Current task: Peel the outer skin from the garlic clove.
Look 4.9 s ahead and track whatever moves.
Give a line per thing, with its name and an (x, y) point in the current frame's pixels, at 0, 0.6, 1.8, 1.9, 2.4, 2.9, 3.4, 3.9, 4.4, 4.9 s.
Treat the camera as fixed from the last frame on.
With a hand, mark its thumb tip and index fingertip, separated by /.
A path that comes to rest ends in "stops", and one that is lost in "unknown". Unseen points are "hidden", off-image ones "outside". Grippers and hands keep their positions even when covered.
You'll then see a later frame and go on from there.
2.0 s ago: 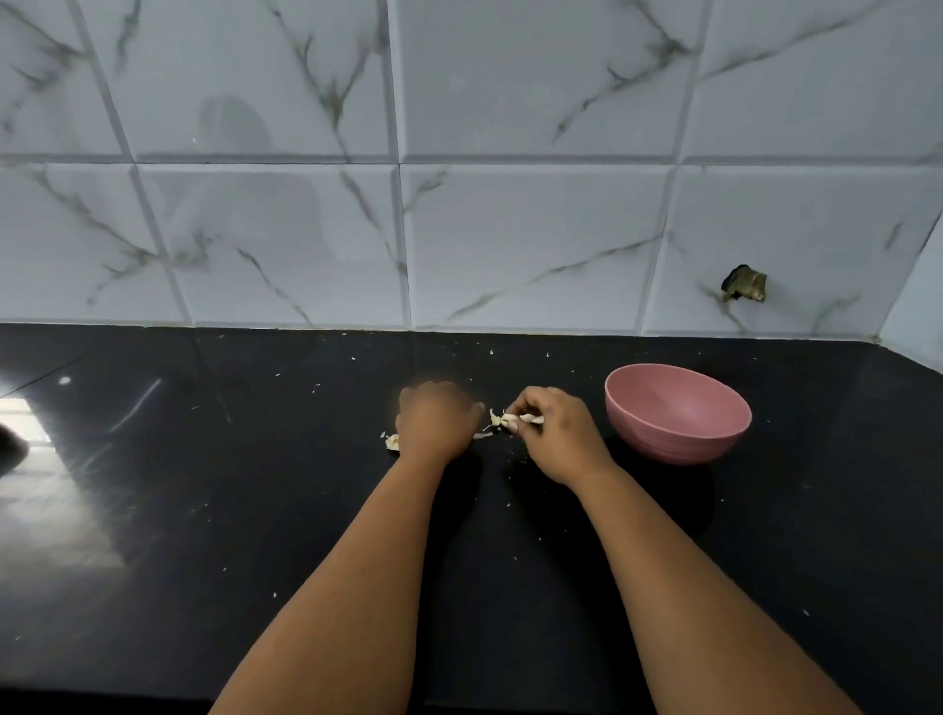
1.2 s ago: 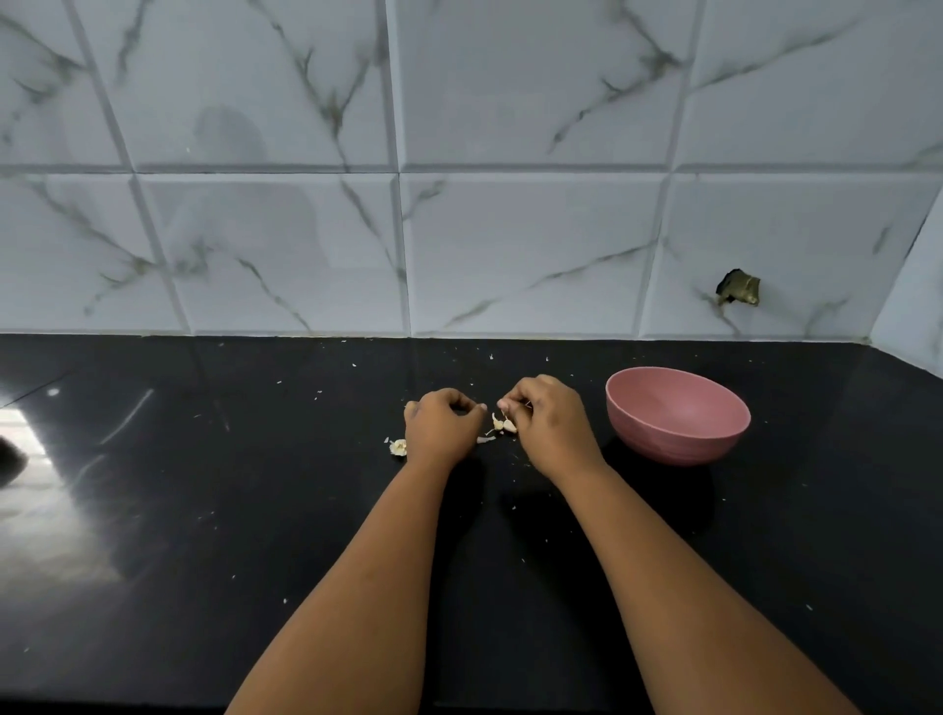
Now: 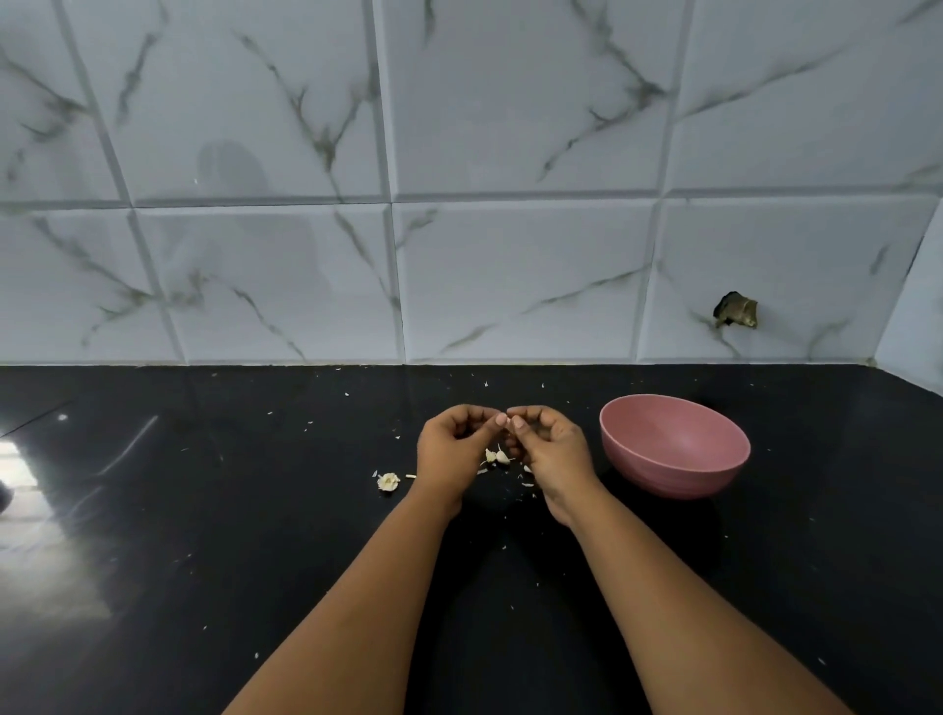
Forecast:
left hand: (504, 420)/(502, 418) (492, 421)/(502, 420) (497, 424)/(507, 431) (496, 425)/(507, 432) (499, 446)/(484, 473) (514, 446)/(497, 442) (515, 443)/(514, 443) (516, 441)/(520, 442) (515, 435)/(521, 436) (495, 431)/(499, 422)
right hand: (512, 420)/(506, 416) (501, 428)/(503, 423) (505, 431)/(502, 422) (501, 430)/(503, 422) (518, 427)/(517, 412) (519, 429)/(520, 418) (519, 437)/(513, 434) (522, 432)/(505, 441) (525, 422)/(506, 438) (517, 439)/(528, 464)

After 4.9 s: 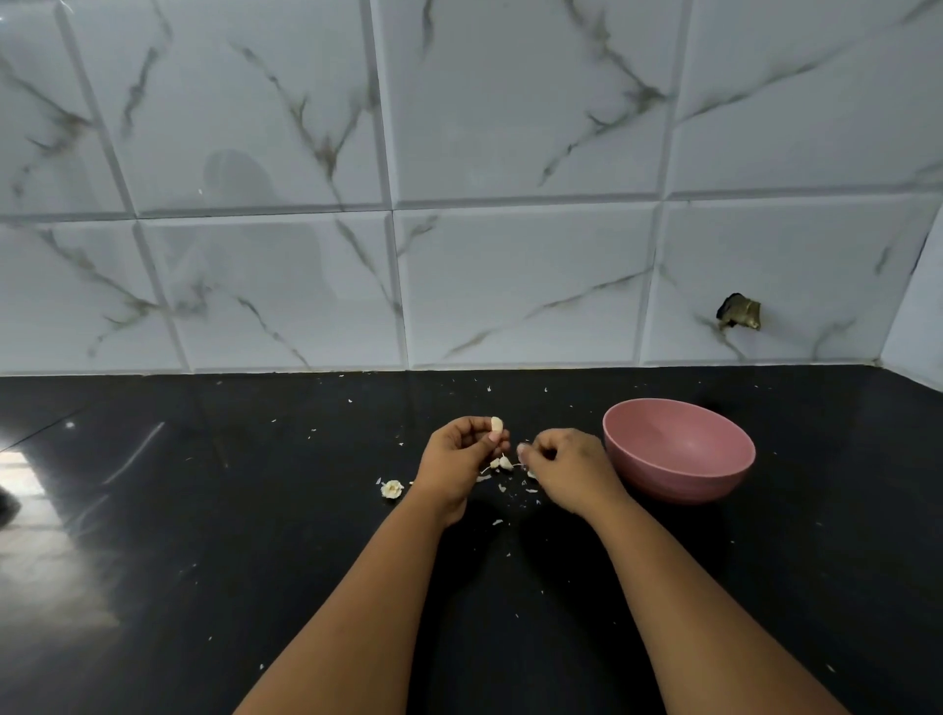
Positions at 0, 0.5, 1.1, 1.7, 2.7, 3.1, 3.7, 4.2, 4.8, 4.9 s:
garlic clove: (497, 426) (514, 434) (518, 440) (513, 441) (526, 435) (518, 435) stops
left hand: (498, 437)/(502, 428) (515, 451)/(515, 441) (516, 441)/(514, 441) (517, 443)/(511, 447) (499, 448)/(495, 474) (510, 429)/(513, 430) (503, 433)/(515, 427) (498, 433)/(509, 433) stops
right hand: (521, 445)/(532, 470) (517, 444)/(531, 435) (520, 436)/(509, 426) (516, 439)/(504, 431) (528, 433)/(519, 423) (515, 439)/(518, 423) (512, 440)/(517, 431) (507, 446)/(512, 436) stops

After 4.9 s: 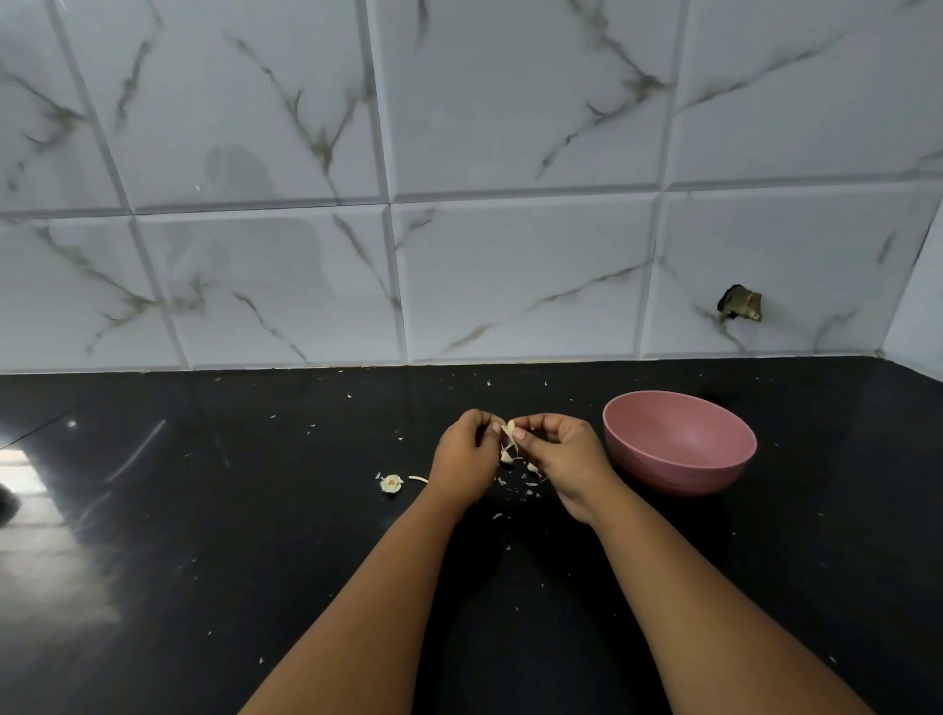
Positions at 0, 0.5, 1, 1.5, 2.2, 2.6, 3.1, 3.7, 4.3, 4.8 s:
garlic clove: (510, 429) (527, 417) (516, 425) (515, 423) (522, 419) (516, 423) (520, 429) (521, 418) (498, 410) (496, 423)
left hand: (493, 424)/(503, 428) (483, 429)/(491, 452) (516, 456)/(490, 458) (511, 426)/(515, 418) (519, 428)/(517, 430) (509, 428)/(513, 429) (513, 431)/(515, 430) (517, 425)/(521, 422) (504, 414)/(502, 415) (507, 431)/(501, 415)
right hand: (508, 432)/(507, 426) (528, 419)/(521, 412) (517, 425)/(513, 419) (512, 429)/(516, 417) (520, 417)/(522, 416) (523, 419)/(517, 422) (524, 423)/(524, 433) (525, 416)/(517, 423) (537, 417)/(525, 425) (520, 432)/(527, 428)

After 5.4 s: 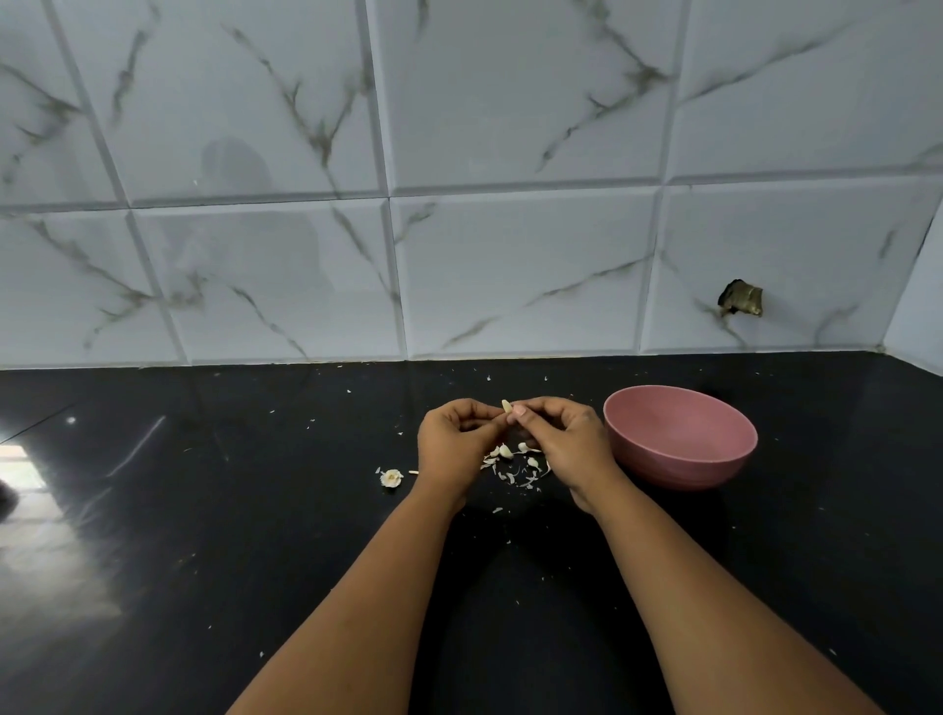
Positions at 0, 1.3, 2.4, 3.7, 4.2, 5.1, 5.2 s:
left hand: (512, 419)/(506, 420) (514, 413)/(512, 405) (517, 420)/(519, 403) (518, 426)/(516, 413) (515, 425)/(515, 410) (523, 427)/(525, 412) (519, 424)/(523, 413)
right hand: (513, 410)/(507, 405) (521, 413)/(510, 403) (526, 410)/(519, 417) (525, 420)/(521, 428) (523, 411)/(517, 420) (522, 416)/(520, 425) (528, 411)/(524, 423)

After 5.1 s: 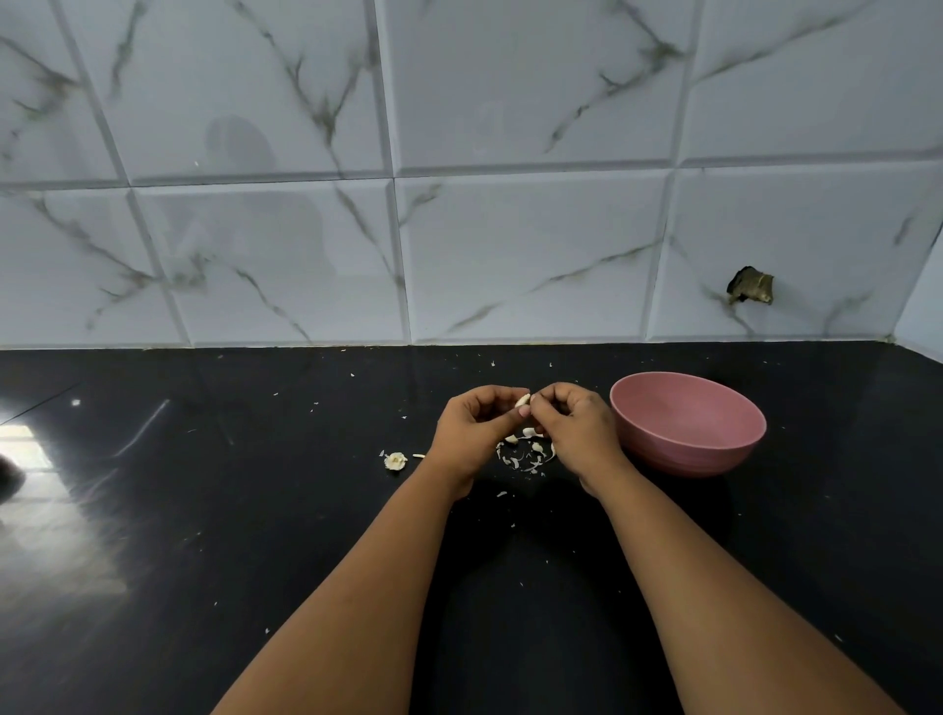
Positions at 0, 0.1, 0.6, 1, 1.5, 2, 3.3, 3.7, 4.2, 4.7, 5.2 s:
left hand: (528, 412)/(531, 397) (525, 408)/(529, 398) (512, 402)/(521, 393) (511, 402)/(517, 395) (513, 402)/(516, 394) (515, 408)/(521, 401) (521, 405)/(516, 406) (516, 410)/(513, 411) (506, 398)/(513, 399) (514, 408)/(513, 409) (504, 399)/(507, 398)
right hand: (527, 401)/(526, 410) (534, 396)/(529, 408) (525, 403)/(535, 401) (525, 396)/(536, 397) (526, 397)/(527, 393) (526, 410)/(528, 423) (524, 404)/(518, 404) (517, 408)/(513, 406) (527, 395)/(518, 395) (525, 400)/(516, 405) (521, 397)/(515, 391)

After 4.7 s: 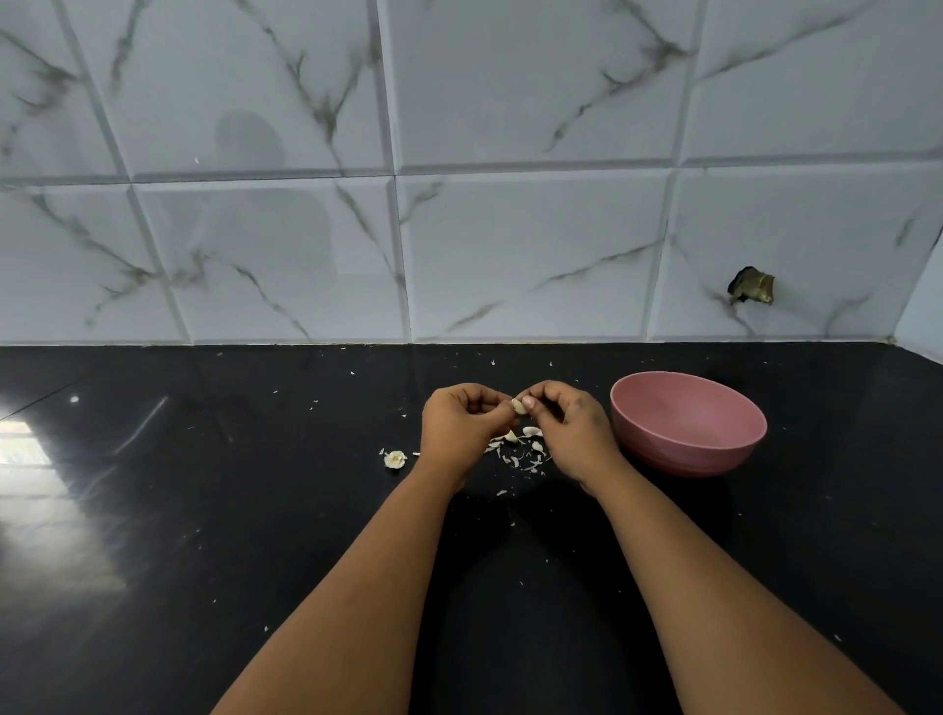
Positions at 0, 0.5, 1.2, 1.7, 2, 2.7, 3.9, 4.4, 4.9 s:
left hand: (515, 407)/(514, 408) (504, 398)/(508, 397) (507, 404)/(507, 405) (517, 403)/(517, 408) (511, 407)/(515, 412) (507, 400)/(497, 420) (520, 420)/(515, 407) (515, 422)/(520, 407) (521, 415)/(525, 405)

